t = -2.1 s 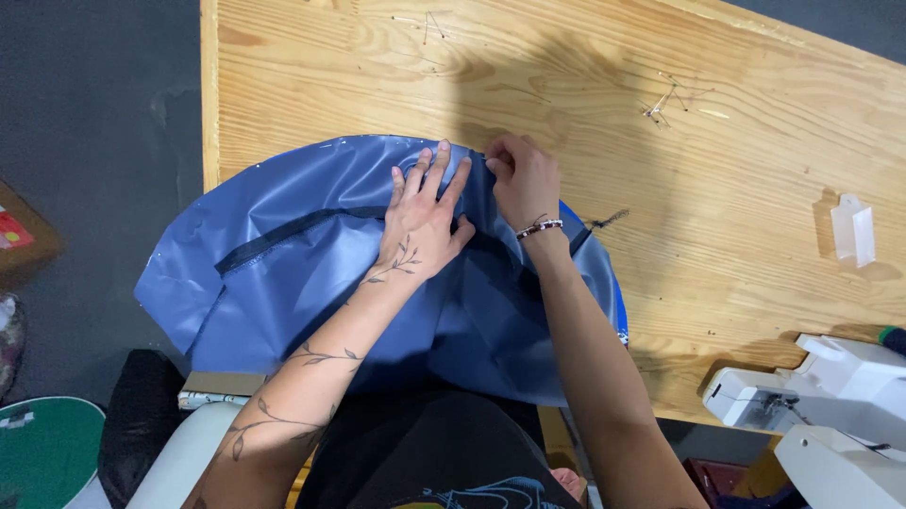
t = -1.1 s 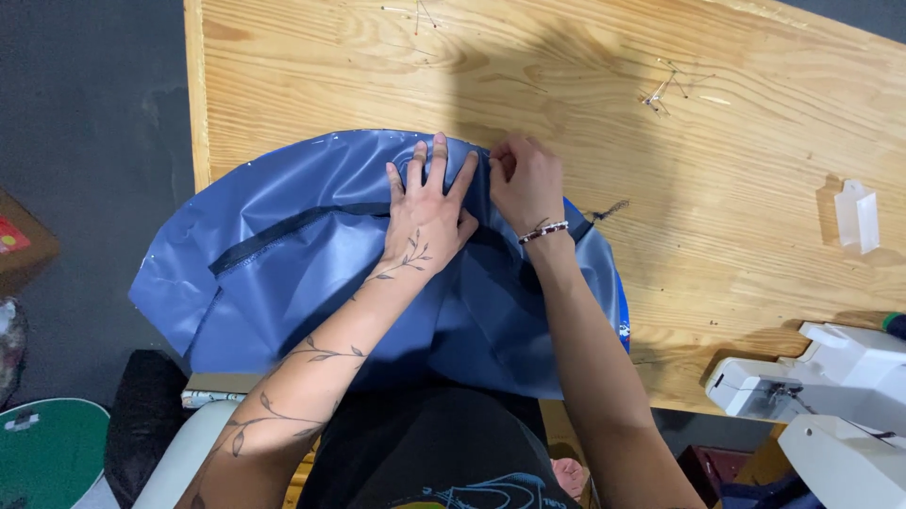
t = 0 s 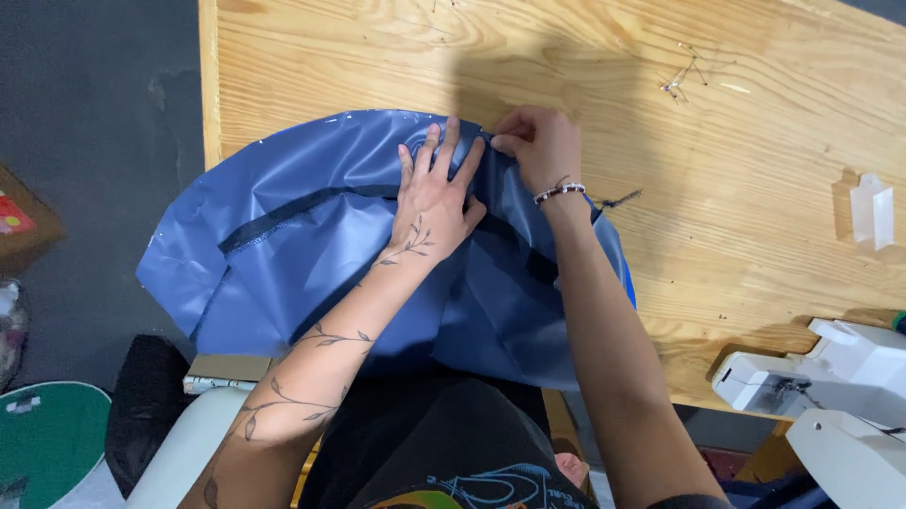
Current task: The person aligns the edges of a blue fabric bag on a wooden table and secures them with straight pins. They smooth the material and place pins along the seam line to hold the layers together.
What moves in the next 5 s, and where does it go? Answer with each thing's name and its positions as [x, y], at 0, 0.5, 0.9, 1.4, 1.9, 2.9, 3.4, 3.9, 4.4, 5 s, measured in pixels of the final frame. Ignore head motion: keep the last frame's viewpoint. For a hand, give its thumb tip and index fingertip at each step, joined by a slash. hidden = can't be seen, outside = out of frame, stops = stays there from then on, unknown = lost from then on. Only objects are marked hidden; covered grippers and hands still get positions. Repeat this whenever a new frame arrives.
blue fabric bag: [385, 252] [384, 256] [400, 253] [428, 250] [439, 252] [432, 257] [430, 258] [427, 257] [422, 257] [419, 255]
straight pin: hidden hidden hidden hidden [561, 179] [616, 176] [554, 181] [552, 173] [549, 171] [535, 167]
left hand: [468, 200]/[481, 139] [471, 201]/[495, 140] [513, 193]/[496, 143] [553, 256]/[542, 190] [546, 249]/[556, 184] [535, 243]/[564, 182] [535, 245]/[560, 183] [538, 246]/[545, 172] [539, 239]/[542, 172] [540, 237]/[540, 173]
right hand: [493, 139]/[496, 131] [440, 10]/outside [515, 34]/[504, 24] [602, 122]/[598, 119] [559, 179]/[563, 174] [626, 170]/[623, 174] [556, 179]/[563, 174] [555, 177]/[553, 174] [555, 174]/[556, 172] [540, 173]/[547, 166]

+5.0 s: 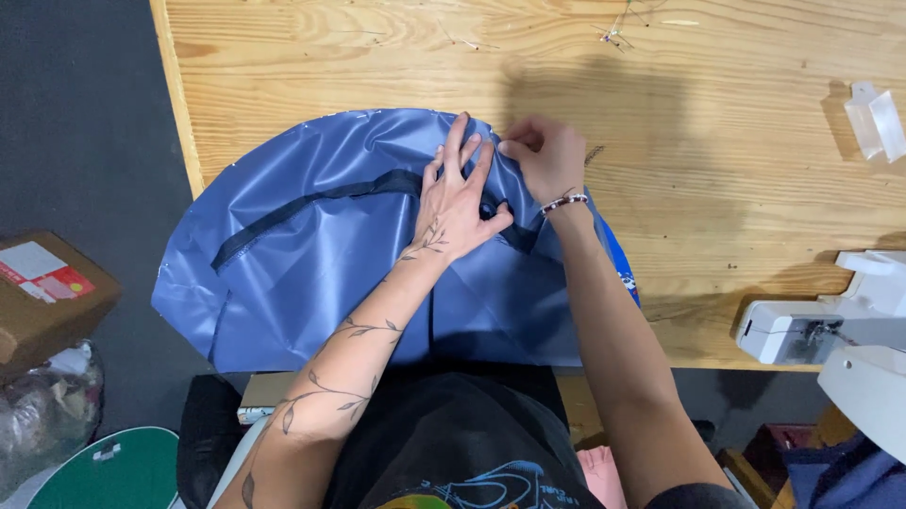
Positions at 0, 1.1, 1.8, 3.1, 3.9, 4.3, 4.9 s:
blue fabric bag: [394, 246] [421, 249] [432, 249] [434, 245] [432, 245] [447, 246] [446, 247]
left hand: [504, 207]/[491, 144] [525, 220]/[543, 175] [514, 239]/[557, 209] [519, 241]/[556, 199] [517, 245]/[562, 198] [525, 237]/[565, 203] [525, 233]/[574, 195]
right hand: [503, 147]/[507, 139] [608, 199]/[611, 202] [594, 188]/[600, 191] [587, 183]/[595, 174] [596, 185]/[594, 180] [595, 188]/[596, 187] [590, 202]/[592, 200]

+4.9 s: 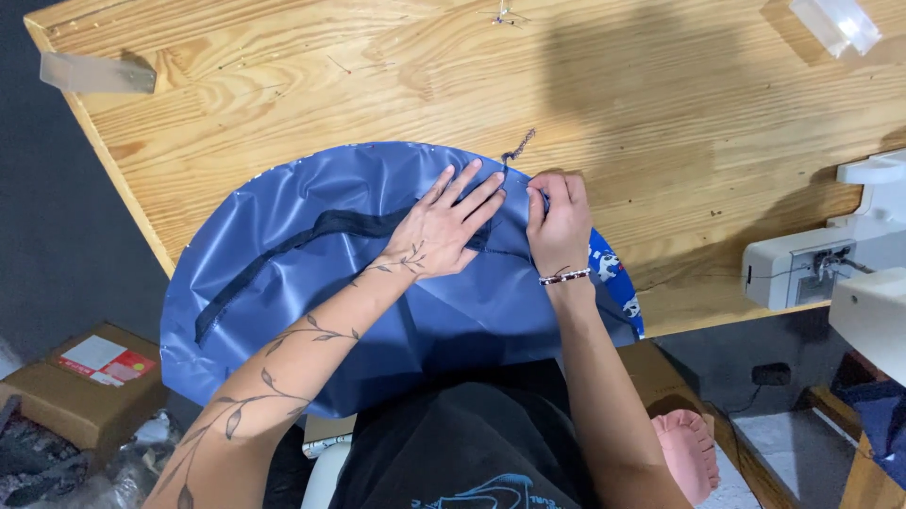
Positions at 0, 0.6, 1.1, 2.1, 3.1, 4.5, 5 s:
straight pin: [528, 187] [509, 178] [507, 183] [510, 173] [505, 172] hidden hidden
straight pin: hidden hidden hidden hidden hidden [365, 67] [587, 178]
left hand: [471, 238]/[507, 188] [468, 245]/[506, 188] [469, 248]/[504, 190] [477, 255]/[491, 181] [492, 172]/[486, 170] [353, 65]/[353, 58] [584, 182]/[591, 171]
right hand: [533, 188]/[534, 185] [515, 183]/[516, 178] [514, 185]/[517, 179] [512, 181]/[512, 172] [507, 173]/[511, 174] [564, 153]/[575, 166] [591, 180]/[593, 169]

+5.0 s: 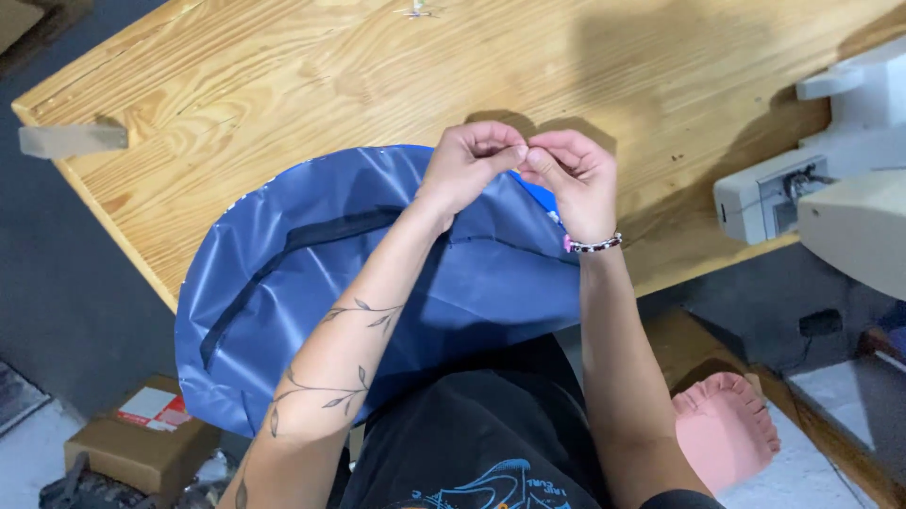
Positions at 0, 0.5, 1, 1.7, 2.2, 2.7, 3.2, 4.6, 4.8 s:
blue fabric bag: [388, 280] [389, 278] [383, 300] [343, 423] [385, 472] [354, 439] [362, 320] stops
straight pin: [527, 148] [604, 158] hidden hidden hidden hidden hidden hidden hidden
left hand: [525, 153]/[529, 141] [516, 255]/[519, 197] [485, 311]/[504, 298] outside outside outside [300, 320]/[307, 290] [369, 291]/[309, 243] [372, 279]/[306, 238]
right hand: [530, 150]/[531, 139] [605, 168]/[608, 161] [593, 291]/[583, 293] [521, 398]/[505, 387] [505, 419]/[510, 411] [496, 344]/[507, 332] [534, 223]/[529, 204] [374, 217]/[397, 212] [370, 218]/[395, 215]

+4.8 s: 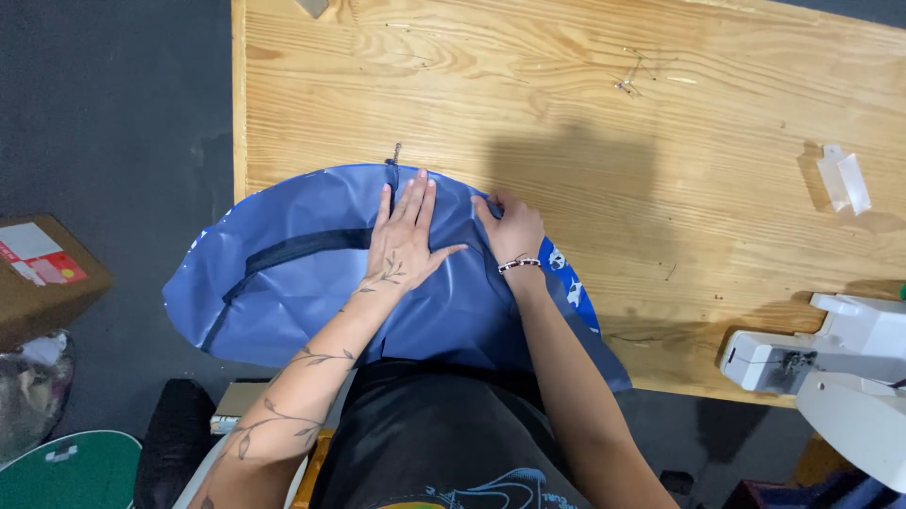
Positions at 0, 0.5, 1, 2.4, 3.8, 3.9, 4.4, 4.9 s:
left hand: [467, 247]/[434, 181] [461, 244]/[435, 176] [419, 238]/[444, 191] [422, 238]/[464, 195] [430, 240]/[462, 193] [432, 242]/[463, 193] [433, 241]/[462, 190] [437, 250]/[449, 189]
right hand: [475, 197]/[489, 207] [468, 200]/[487, 206] [468, 201]/[487, 205] [484, 200]/[504, 204] [471, 195]/[470, 188] [475, 194]/[472, 188] [476, 197]/[480, 193] [477, 199]/[478, 196]

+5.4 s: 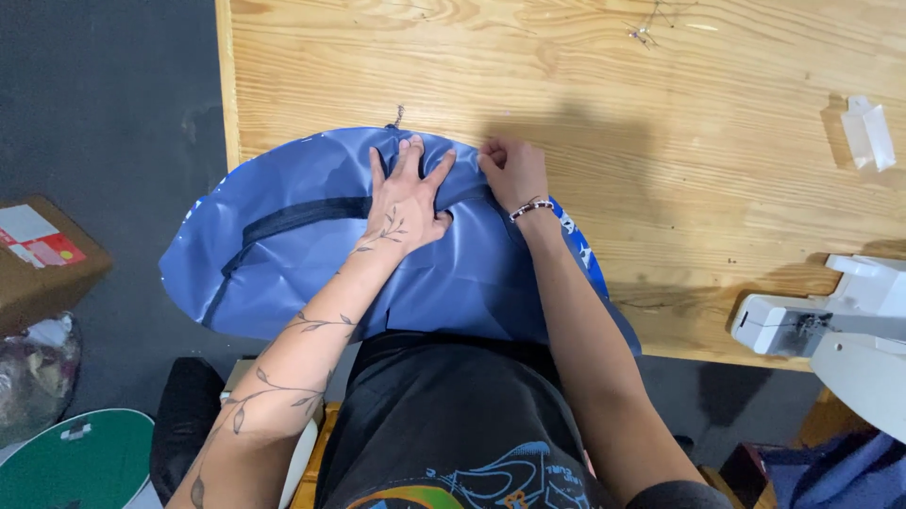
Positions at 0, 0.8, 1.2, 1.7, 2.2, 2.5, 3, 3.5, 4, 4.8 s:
blue fabric bag: [394, 240] [396, 239] [399, 239] [394, 241] [382, 242] [394, 244] [431, 245] [436, 245] [431, 245] [427, 245]
straight pin: hidden hidden hidden hidden outside [475, 71] [574, 215] [555, 228] [552, 220] [545, 192]
left hand: [439, 216]/[452, 153] [441, 222]/[454, 156] [439, 220]/[454, 158] [442, 221]/[456, 156] [450, 218]/[453, 153] [473, 230]/[496, 171] [488, 221]/[508, 196] [495, 267]/[526, 193] [491, 256]/[527, 190] [488, 256]/[534, 196]
right hand: [478, 159]/[479, 157] [473, 156]/[472, 153] [474, 155]/[472, 152] [467, 157]/[496, 124] outside [510, 56]/[506, 52] [573, 211]/[577, 209] [554, 229]/[558, 227] [551, 219]/[559, 220] [547, 192]/[548, 191]

